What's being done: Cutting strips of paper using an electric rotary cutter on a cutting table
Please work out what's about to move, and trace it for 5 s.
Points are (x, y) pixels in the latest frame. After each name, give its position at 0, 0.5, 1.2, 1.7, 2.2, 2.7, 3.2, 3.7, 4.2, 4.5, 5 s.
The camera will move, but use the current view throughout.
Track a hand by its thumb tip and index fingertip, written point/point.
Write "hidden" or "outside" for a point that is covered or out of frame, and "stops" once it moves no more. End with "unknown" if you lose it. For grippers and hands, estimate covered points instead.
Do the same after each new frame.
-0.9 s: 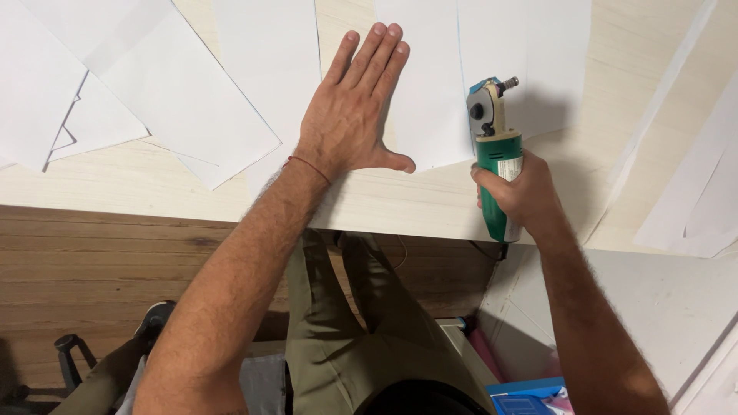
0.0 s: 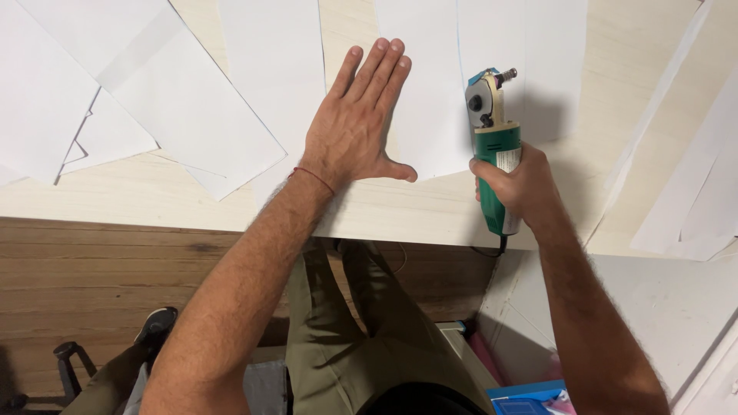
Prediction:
green electric rotary cutter: (496, 154) (496, 144) (495, 127) (495, 114) (496, 103) (496, 86) (494, 70) (493, 49) (493, 27) (493, 17) (493, 0)
right hand: (473, 164)/(484, 173) (473, 155)/(482, 162) (473, 142)/(483, 147) (473, 129)/(482, 138) (470, 119)/(480, 128) (470, 103)/(480, 113) (467, 88)/(480, 97) (468, 69)/(480, 77) (467, 52)/(477, 59) (467, 44)/(475, 52) (468, 32)/(475, 38)

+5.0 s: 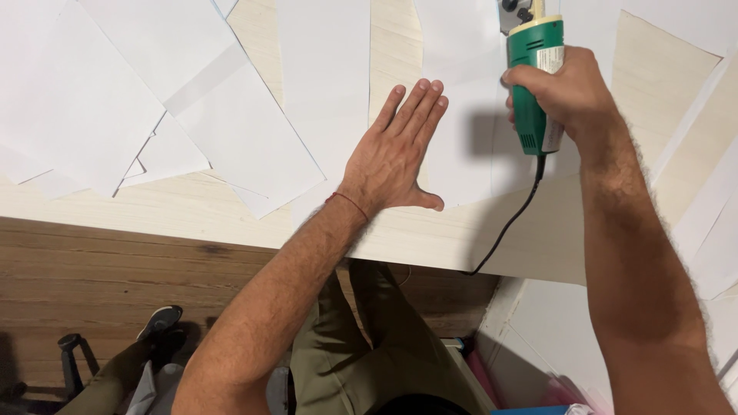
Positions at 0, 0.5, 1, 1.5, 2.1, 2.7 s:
green electric rotary cutter: (534, 53) (534, 38) (534, 18) (548, 137) (578, 299) (575, 302)
white paper strip: (460, 92) (460, 92) (460, 92) (420, 101) (405, 113) (399, 119)
left hand: (445, 208)/(444, 99) (446, 208)/(444, 99) (444, 208)/(444, 100) (454, 169)/(407, 120) (446, 154)/(408, 83) (431, 162)/(422, 91)
right hand: (508, 78)/(514, 84) (505, 64)/(512, 70) (504, 46)/(509, 51) (521, 154)/(521, 143) (558, 305)/(550, 301) (558, 305)/(555, 294)

